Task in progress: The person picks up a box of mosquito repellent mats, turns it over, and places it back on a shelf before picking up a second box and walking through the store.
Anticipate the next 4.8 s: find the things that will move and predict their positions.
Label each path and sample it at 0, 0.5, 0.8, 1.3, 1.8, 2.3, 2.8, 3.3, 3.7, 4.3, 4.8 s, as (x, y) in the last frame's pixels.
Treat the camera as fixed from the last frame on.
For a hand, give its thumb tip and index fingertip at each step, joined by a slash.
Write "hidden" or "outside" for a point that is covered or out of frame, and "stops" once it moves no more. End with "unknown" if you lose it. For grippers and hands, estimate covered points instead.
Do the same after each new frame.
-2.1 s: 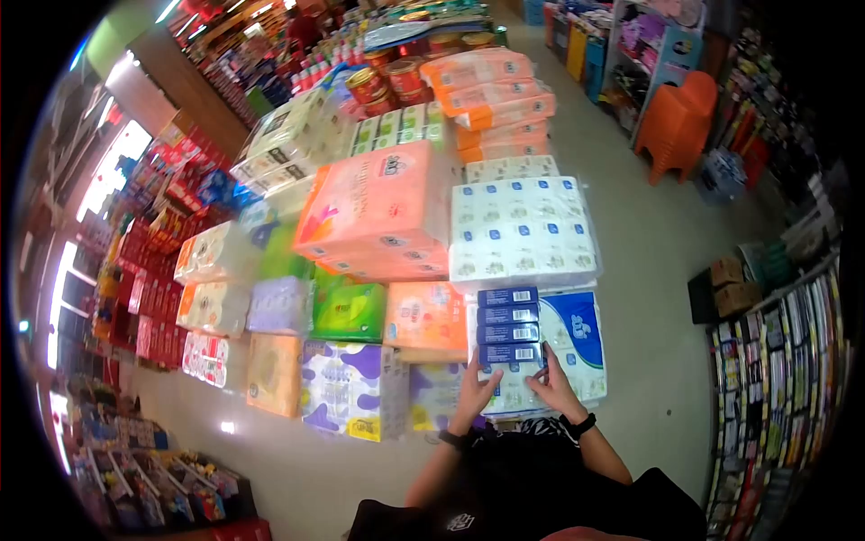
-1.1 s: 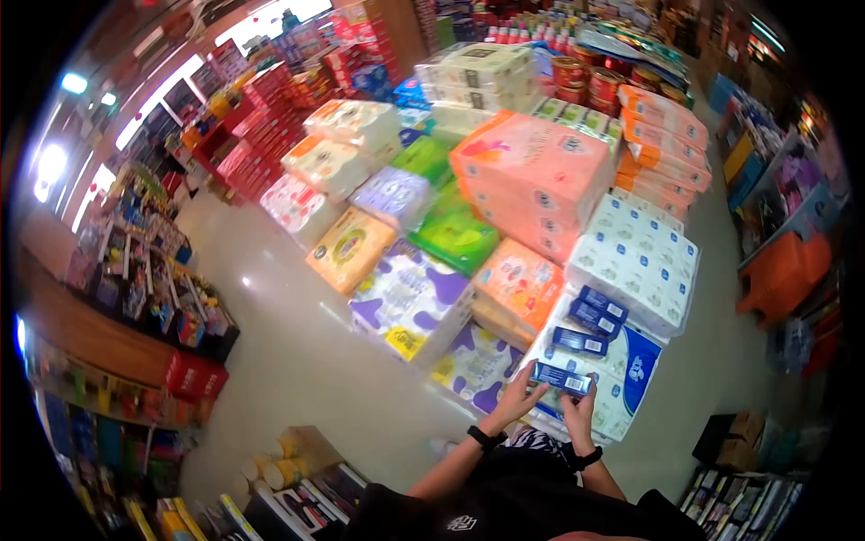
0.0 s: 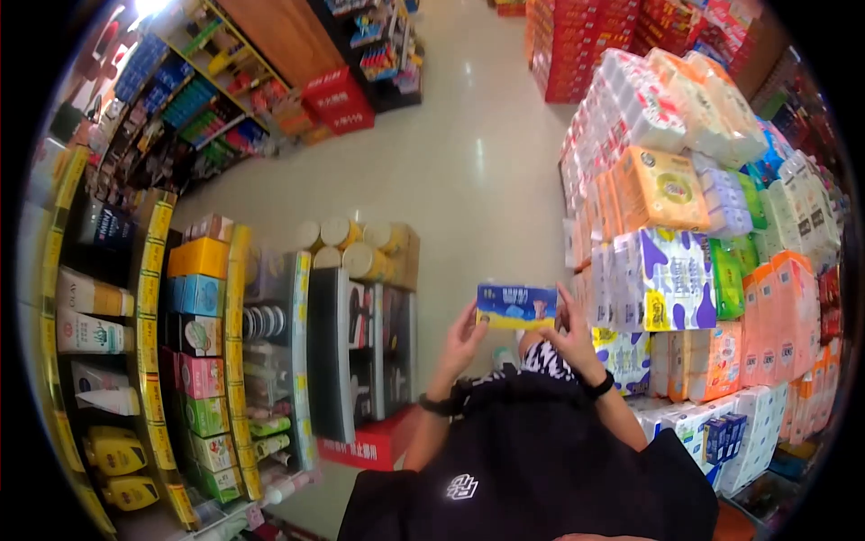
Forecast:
blue box of mosquito repellent mats: (516, 306) (489, 217) (469, 161) (427, 131) (359, 99) (317, 102) (286, 84) (272, 87) (244, 92) (233, 76) (227, 54)
left hand: (487, 322)/(480, 297) (466, 230)/(459, 219) (451, 172)/(436, 162) (412, 143)/(403, 143) (347, 109)/(342, 117) (317, 112)/(301, 119) (287, 88)/(270, 97) (271, 95)/(263, 103) (243, 97)/(236, 104) (231, 82)/(226, 85) (226, 63)/(221, 62)
right hand: (539, 328)/(558, 281) (512, 232)/(520, 193) (487, 171)/(493, 140) (442, 129)/(443, 113) (367, 91)/(369, 85) (326, 93)/(324, 89) (296, 79)/(292, 74) (278, 81)/(276, 76) (251, 88)/(249, 81) (239, 75)/(241, 67) (231, 54)/(234, 45)

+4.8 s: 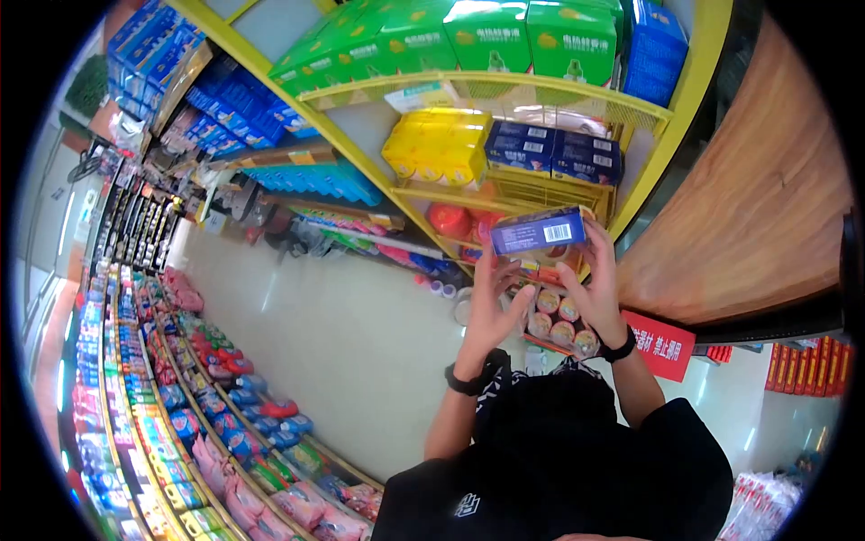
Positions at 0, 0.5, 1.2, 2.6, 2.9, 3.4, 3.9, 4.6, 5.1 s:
blue box of mosquito repellent mats: (538, 233) (524, 167) (522, 167) hidden hidden hidden hidden hidden hidden
left hand: (529, 289)/(492, 239) (515, 198)/(488, 164) (511, 188)/(510, 175) (584, 476)/(592, 472) (586, 506)/(592, 504) outside/(621, 540) outside outside outside
right hand: (563, 263)/(587, 220) (540, 196)/(571, 161) (542, 186)/(563, 182) (575, 492)/(584, 482) (581, 517)/(594, 509) outside outside outside outside

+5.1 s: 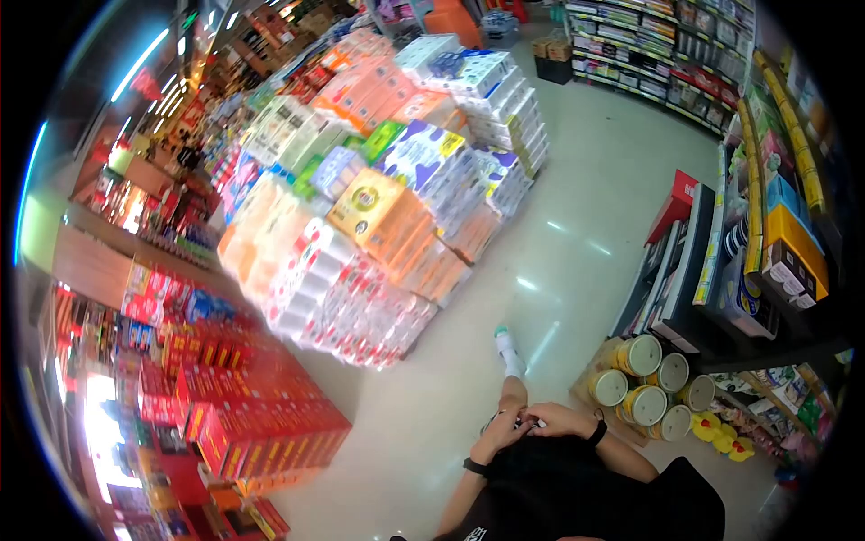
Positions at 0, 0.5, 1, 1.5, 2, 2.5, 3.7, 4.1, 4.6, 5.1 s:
blue box of mosquito repellent mats: hidden (453, 66) (453, 66) (453, 66) (453, 66) (453, 66) (457, 69) (460, 69) (470, 74) (491, 100)
left hand: (530, 418)/(526, 405) (500, 298)/(494, 285) (506, 234)/(501, 228) (527, 158)/(520, 156) (522, 129)/(516, 128) (478, 81)/(467, 79) (458, 74)/(455, 87) (457, 78)/(451, 87) (469, 78)/(464, 93) (488, 109)/(489, 124)
right hand: (530, 430)/(525, 417) (509, 309)/(510, 299) (524, 241)/(527, 238) (547, 154)/(551, 155) (550, 139)/(553, 141) (519, 78)/(519, 78) (477, 71)/(462, 66) (474, 67)/(459, 65) (479, 72)/(472, 73) (500, 93)/(490, 96)

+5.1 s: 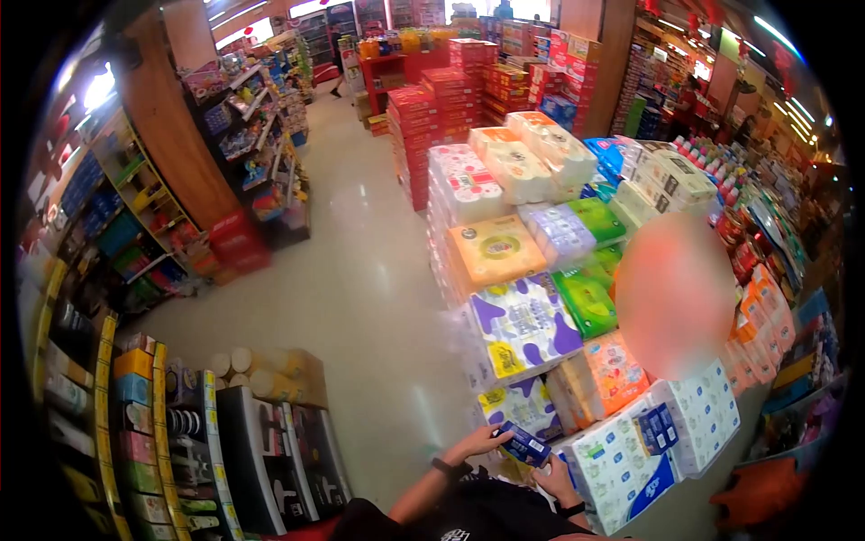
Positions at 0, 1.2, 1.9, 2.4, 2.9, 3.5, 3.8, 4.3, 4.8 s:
blue box of mosquito repellent mats: (523, 445) (344, 400) (273, 306) (288, 273) (270, 214) (246, 206) (230, 202) (205, 210) (174, 219)
left hand: (512, 430)/(508, 426) (329, 411)/(329, 404) (261, 318)/(264, 317) (272, 279)/(279, 285) (265, 226)/(263, 225) (244, 216)/(241, 221) (228, 215)/(224, 221) (205, 218)/(198, 223) (177, 229)/(169, 233)
right hand: (530, 466)/(543, 455) (372, 405)/(373, 386) (293, 306)/(294, 293) (302, 278)/(307, 264) (284, 216)/(286, 203) (258, 204)/(258, 197) (239, 199)/(239, 195) (216, 210)/(213, 204) (182, 217)/(180, 211)

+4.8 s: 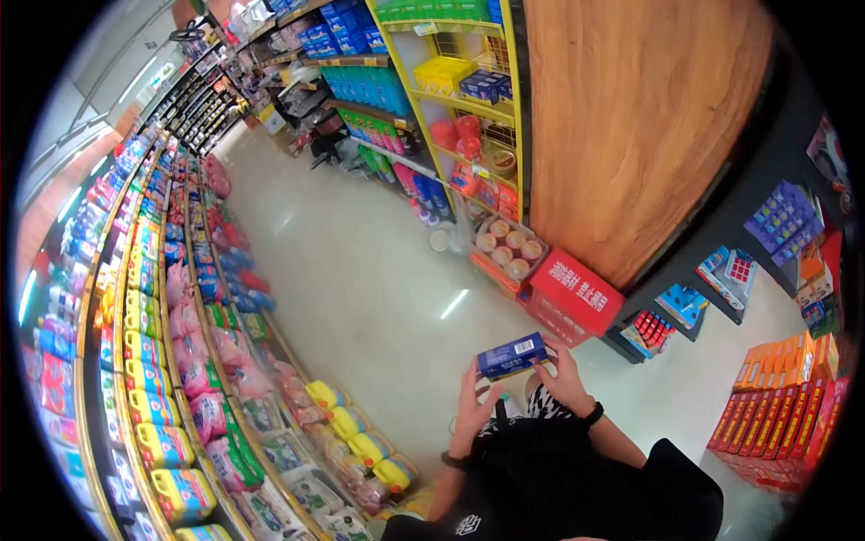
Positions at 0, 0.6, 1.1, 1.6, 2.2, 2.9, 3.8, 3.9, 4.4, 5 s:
blue box of mosquito repellent mats: (512, 357) (465, 226) (469, 143) (483, 88) (499, 86) (505, 92) (512, 94) (512, 94) hidden hidden
left hand: (500, 383)/(475, 354) (457, 259)/(438, 241) (455, 183)/(442, 166) (465, 120)/(460, 101) (484, 109)/(488, 90) (486, 120)/(491, 97) (489, 116)/(493, 99) (482, 116)/(486, 107) (515, 263)/(520, 263) (499, 383)/(503, 382)
right hand: (534, 362)/(542, 333) (487, 245)/(496, 221) (480, 168)/(494, 143) (470, 115)/(500, 91) (489, 105)/(520, 91) (493, 103)/(526, 97) (482, 119)/(502, 101) (476, 141)/(492, 127) (491, 271)/(496, 273) (490, 378)/(497, 381)

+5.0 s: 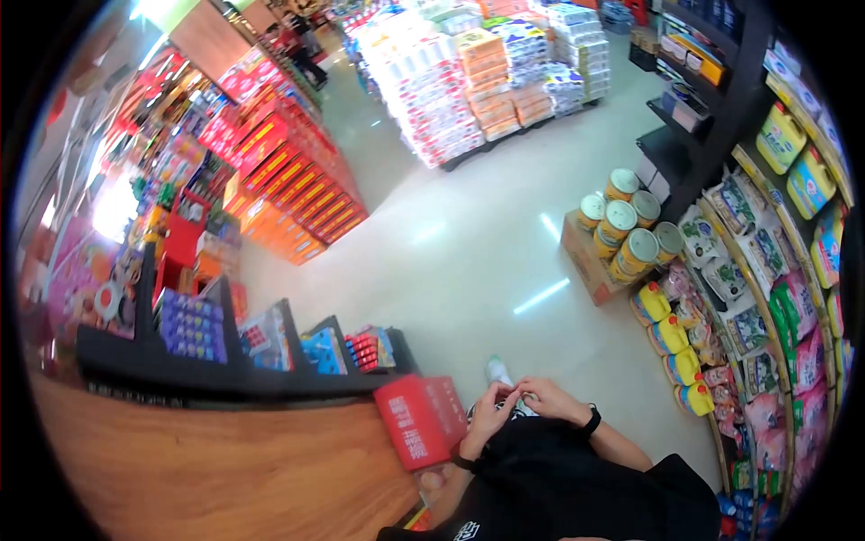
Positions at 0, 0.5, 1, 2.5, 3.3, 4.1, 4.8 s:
left hand: (515, 390)/(512, 389) (499, 316)/(500, 312) (489, 237)/(492, 236) (515, 69)/(516, 71) (555, 46)/(556, 49) (568, 24)/(567, 25) (551, 9)/(543, 9)
right hand: (521, 398)/(515, 393) (501, 325)/(493, 318) (490, 246)/(485, 234) outside outside outside outside

